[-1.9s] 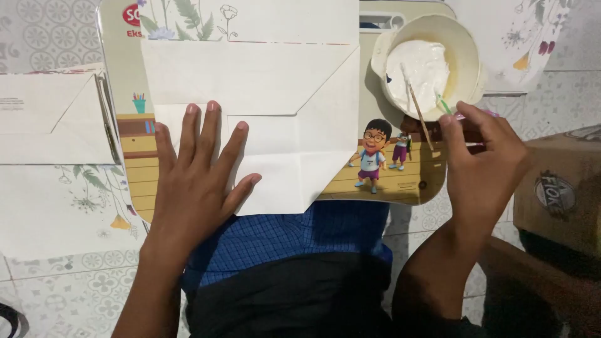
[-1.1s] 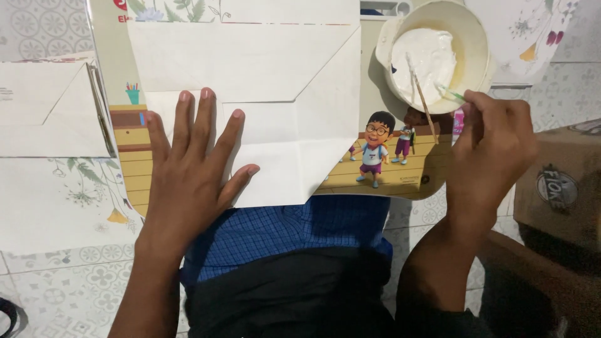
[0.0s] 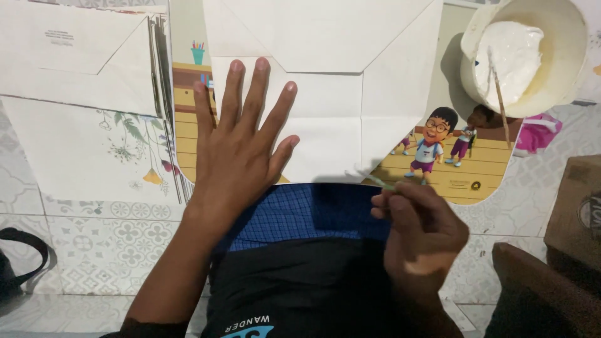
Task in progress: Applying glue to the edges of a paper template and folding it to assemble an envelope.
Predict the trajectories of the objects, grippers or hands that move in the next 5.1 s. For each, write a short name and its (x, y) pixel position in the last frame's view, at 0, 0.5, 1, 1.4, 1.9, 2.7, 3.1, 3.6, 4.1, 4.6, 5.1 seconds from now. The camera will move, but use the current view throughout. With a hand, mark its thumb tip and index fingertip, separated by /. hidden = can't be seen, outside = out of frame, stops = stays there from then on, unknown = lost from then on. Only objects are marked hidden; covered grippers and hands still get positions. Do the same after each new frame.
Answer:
green glue applicator stick: (376, 180) (337, 182) (323, 184) (318, 182) (318, 183) (330, 182) (318, 181) (336, 179) (318, 181) (317, 185) (342, 179)
left hand: (297, 136)/(291, 82) (305, 128)/(295, 75) stops
right hand: (395, 201)/(398, 186) (347, 199)/(355, 189) (334, 206)/(339, 193) (325, 204)/(328, 195) (323, 208)/(327, 195) (327, 213)/(339, 194) (315, 217)/(323, 192) (329, 210)/(340, 190) (320, 212)/(327, 195) (321, 214)/(326, 198) (340, 209)/(351, 193)

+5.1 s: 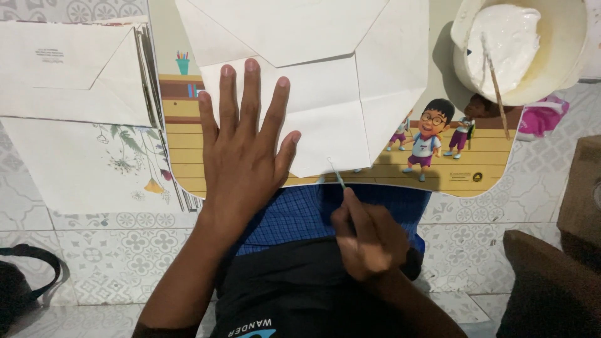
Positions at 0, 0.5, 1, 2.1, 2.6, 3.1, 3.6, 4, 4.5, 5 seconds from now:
green glue applicator stick: (339, 178) (327, 178) (313, 184) (309, 187) (322, 181) (543, 116) (525, 90) (589, 87) (362, 184) (344, 181)
right hand: (339, 209)/(348, 192) (323, 209)/(332, 192) (319, 208)/(319, 191) (315, 214)/(317, 195) (325, 210)/(328, 190) (575, 139)/(570, 127) (553, 99)/(554, 97) (598, 117)/outside (373, 208)/(384, 197) (349, 205)/(356, 194)

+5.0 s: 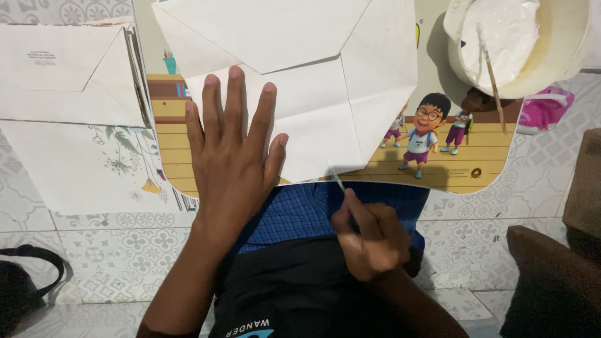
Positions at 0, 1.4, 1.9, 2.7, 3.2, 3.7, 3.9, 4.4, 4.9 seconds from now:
green glue applicator stick: (338, 180) (349, 180) (340, 177) (361, 172) (358, 173) (361, 172) (358, 172) (360, 170) (329, 178)
right hand: (345, 204)/(350, 194) (342, 209)/(357, 191) (337, 209)/(348, 188) (357, 198)/(369, 184) (358, 197)/(365, 184) (360, 195)/(369, 182) (350, 201)/(362, 183) (352, 197)/(365, 183) (334, 202)/(338, 186)

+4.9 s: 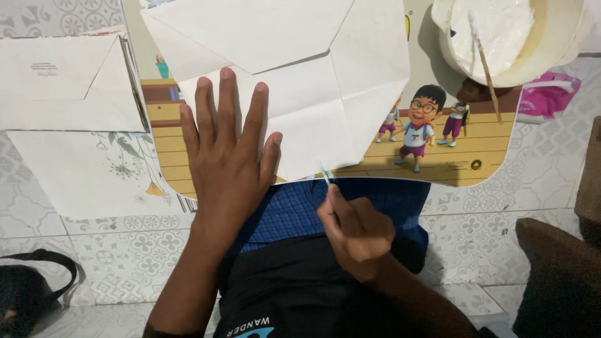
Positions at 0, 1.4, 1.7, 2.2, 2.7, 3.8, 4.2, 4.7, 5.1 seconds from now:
green glue applicator stick: (326, 176) (308, 184) (341, 172) (345, 170) (335, 172) (522, 58) (515, 60) (532, 55) (447, 168)
right hand: (333, 200)/(334, 183) (312, 209)/(316, 193) (339, 199)/(343, 185) (338, 202)/(350, 185) (343, 193)/(346, 181) (544, 76)/(548, 61) (536, 80)/(547, 57) (558, 64)/(569, 60) (416, 237)/(441, 236)

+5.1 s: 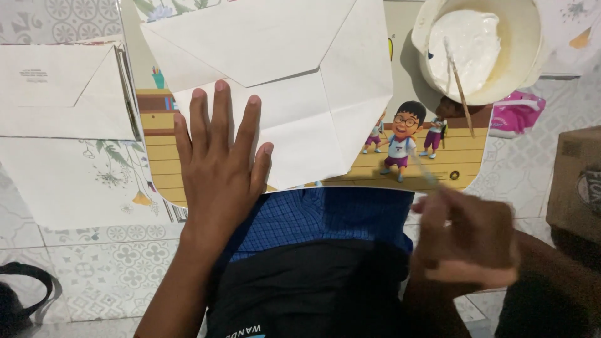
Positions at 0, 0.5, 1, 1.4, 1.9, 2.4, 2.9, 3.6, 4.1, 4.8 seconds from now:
white folded paper template with floral print: (280, 81) (281, 82) (280, 82) (280, 81) (280, 81) (280, 81) (281, 81) (280, 82) (281, 90) (277, 95)
green glue applicator stick: (427, 174) (347, 184) (335, 182) (334, 181) (342, 179) (321, 184) (325, 180) (333, 179) (364, 176) (497, 64)
left hand: (268, 142)/(254, 97) (269, 143)/(254, 98) (268, 143)/(255, 99) (268, 142)/(255, 97) (268, 144)/(255, 98) (268, 142)/(255, 98) (269, 143)/(256, 99) (268, 142)/(255, 98) (261, 153)/(253, 105) (252, 158)/(249, 111)
right hand: (401, 238)/(423, 236) (353, 207)/(361, 197) (336, 205)/(343, 193) (329, 207)/(337, 194) (338, 201)/(346, 195) (324, 206)/(328, 197) (323, 209)/(330, 193) (328, 206)/(335, 196) (371, 207)/(384, 186) (524, 80)/(524, 69)

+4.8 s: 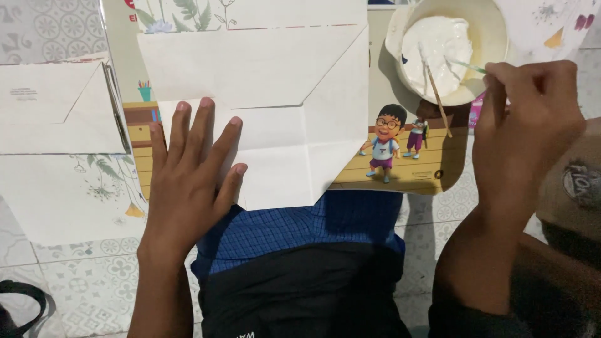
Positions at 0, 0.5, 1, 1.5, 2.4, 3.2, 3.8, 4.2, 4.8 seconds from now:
green glue applicator stick: (471, 67) (505, 63) (351, 185) (335, 189) (325, 196) (338, 180) (338, 182) (330, 187) (346, 171)
right hand: (498, 81)/(496, 70) (526, 84)/(532, 75) (364, 198)/(372, 184) (347, 201)/(354, 193) (337, 213)/(341, 199) (352, 195)/(357, 186) (351, 200)/(353, 188) (342, 205)/(345, 191) (358, 188)/(362, 180)

